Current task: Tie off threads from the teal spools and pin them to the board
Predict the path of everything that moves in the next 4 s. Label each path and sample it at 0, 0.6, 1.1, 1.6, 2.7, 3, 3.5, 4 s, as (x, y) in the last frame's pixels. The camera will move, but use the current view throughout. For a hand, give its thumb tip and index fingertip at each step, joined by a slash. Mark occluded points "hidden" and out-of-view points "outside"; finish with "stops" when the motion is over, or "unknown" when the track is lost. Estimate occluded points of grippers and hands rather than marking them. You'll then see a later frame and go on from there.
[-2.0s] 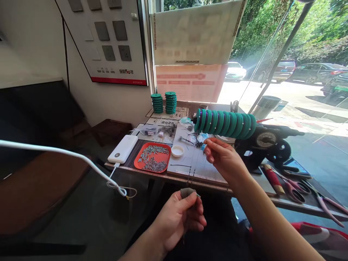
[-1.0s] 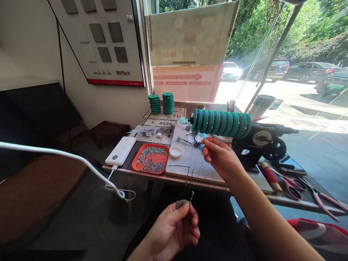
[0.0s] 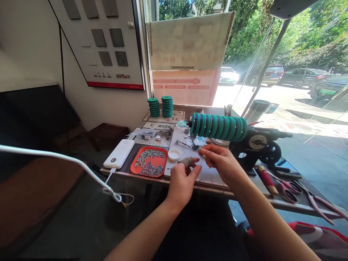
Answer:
thin beaded thread: (196, 165) (197, 177) (193, 189) (192, 188) (191, 180) stops
thin beaded thread: hidden hidden hidden hidden (206, 171) (206, 174) (205, 169) (206, 159)
left hand: (201, 167)/(200, 161) (200, 179)/(199, 186) (196, 192)/(197, 198) (196, 189)/(198, 194) (204, 182)/(206, 198) (190, 213)/(192, 232) (195, 225)/(199, 234) (211, 154)/(214, 161)
right hand: (200, 150)/(200, 154) (202, 155)/(204, 161) (192, 184)/(193, 193) (196, 180)/(194, 185) (208, 151)/(207, 155) (208, 153)/(208, 157) (207, 153)/(207, 157) (207, 151)/(207, 154)

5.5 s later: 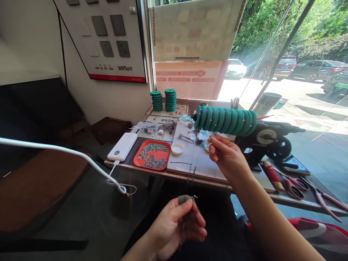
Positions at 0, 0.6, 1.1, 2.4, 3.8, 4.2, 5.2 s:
thin beaded thread: (196, 195) (193, 196) (192, 197) (191, 193) (195, 186) (198, 182) hidden
left hand: (192, 197)/(195, 210) (191, 201)/(194, 214) (190, 204)/(192, 217) (185, 206)/(189, 215) (200, 187)/(201, 194) (202, 183)/(204, 188) (209, 177)/(211, 191)
right hand: (211, 139)/(210, 141) (211, 138)/(209, 141) (210, 138)/(209, 142) (211, 138)/(209, 141) (198, 180)/(197, 190) (205, 171)/(200, 174) (219, 146)/(218, 151)

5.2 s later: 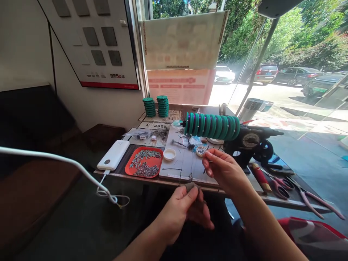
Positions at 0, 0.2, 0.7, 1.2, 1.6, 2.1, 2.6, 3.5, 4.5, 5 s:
thin beaded thread: (204, 172) (202, 172) (203, 173) (207, 165) (206, 157) (191, 204) (185, 216) (182, 215) (180, 216) (184, 204)
left hand: (198, 184)/(201, 199) (185, 209)/(189, 226) (179, 227)/(181, 247) (206, 176)/(210, 170) (210, 160)/(212, 165) (192, 204)/(191, 214) (186, 217)/(186, 229) (181, 221)/(183, 237) (176, 227)/(178, 239) (180, 210)/(184, 208)
right hand: (206, 153)/(206, 157) (205, 154)/(206, 158) (205, 155)/(206, 158) (205, 153)/(206, 156) (206, 146)/(204, 149) (204, 148)/(203, 149) (203, 148)/(203, 150) (204, 147)/(204, 148) (203, 147)/(203, 149) (203, 147)/(202, 150)

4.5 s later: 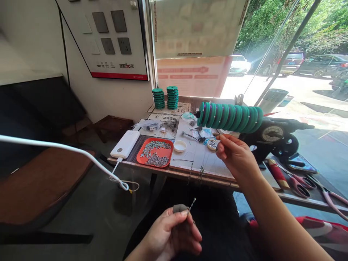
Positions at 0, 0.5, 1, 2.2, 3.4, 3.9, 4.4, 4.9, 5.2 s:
thin beaded thread: (193, 202) (197, 192) (222, 148) (202, 194) hidden hidden hidden hidden hidden
thin beaded thread: hidden hidden hidden hidden (226, 165) (223, 164) (229, 150) (223, 169) (210, 194)
left hand: (188, 212)/(191, 223) (192, 197)/(195, 196) (228, 148)/(228, 156) (206, 193)/(208, 203) (219, 182)/(222, 196) (200, 209)/(201, 225) (234, 145)/(241, 152) (225, 174)/(222, 184) (211, 192)/(209, 202)
right hand: (220, 137)/(219, 139) (219, 137)/(217, 141) (223, 143)/(221, 148) (207, 186)/(203, 192) (229, 142)/(226, 146) (227, 144)/(224, 149) (229, 143)/(229, 148) (229, 136)/(227, 138) (225, 140)/(224, 141)

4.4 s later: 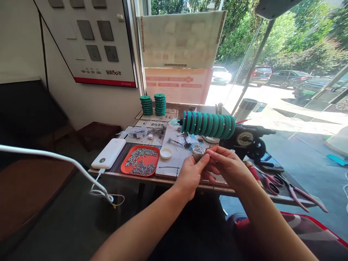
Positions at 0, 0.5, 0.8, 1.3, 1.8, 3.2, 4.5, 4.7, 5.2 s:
thin beaded thread: (208, 157) (203, 177) (192, 203) (188, 207) (185, 206) (185, 201) (187, 204) (187, 203) (190, 201)
left hand: (212, 153)/(219, 159) (205, 181)/(203, 191) (193, 200)/(191, 211) (188, 205)/(188, 219) (183, 211)/(184, 223) (177, 208)/(184, 217) (181, 229)/(186, 235) (181, 228)/(185, 236) (186, 217)/(190, 221)
right hand: (208, 152)/(209, 156) (208, 144)/(207, 146) (205, 148)/(205, 148) (205, 147)/(205, 149) (205, 147)/(204, 148) (206, 147)/(204, 149) (180, 215)/(183, 224) (182, 216)/(183, 224) (200, 182)/(197, 173)

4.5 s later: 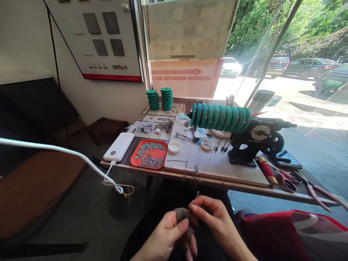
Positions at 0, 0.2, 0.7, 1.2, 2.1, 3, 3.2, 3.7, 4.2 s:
thin beaded thread: (197, 196) (196, 195) (198, 193) (215, 147) (228, 148) (212, 179) (206, 182) (206, 185) hidden
left hand: (191, 218)/(195, 225) (191, 218)/(195, 226) (195, 208)/(199, 212) (222, 145)/(224, 149) (229, 152)/(227, 148) (212, 190)/(208, 199) (209, 188)/(208, 195) (211, 185)/(212, 195) (213, 167)/(213, 161)
right hand: (191, 205)/(192, 214) (192, 207)/(193, 214) (210, 174)/(206, 166) (218, 140)/(217, 144) (230, 141)/(229, 145) (218, 153)/(218, 160) (208, 173)/(210, 180) (209, 181)/(207, 185) (222, 140)/(222, 146)

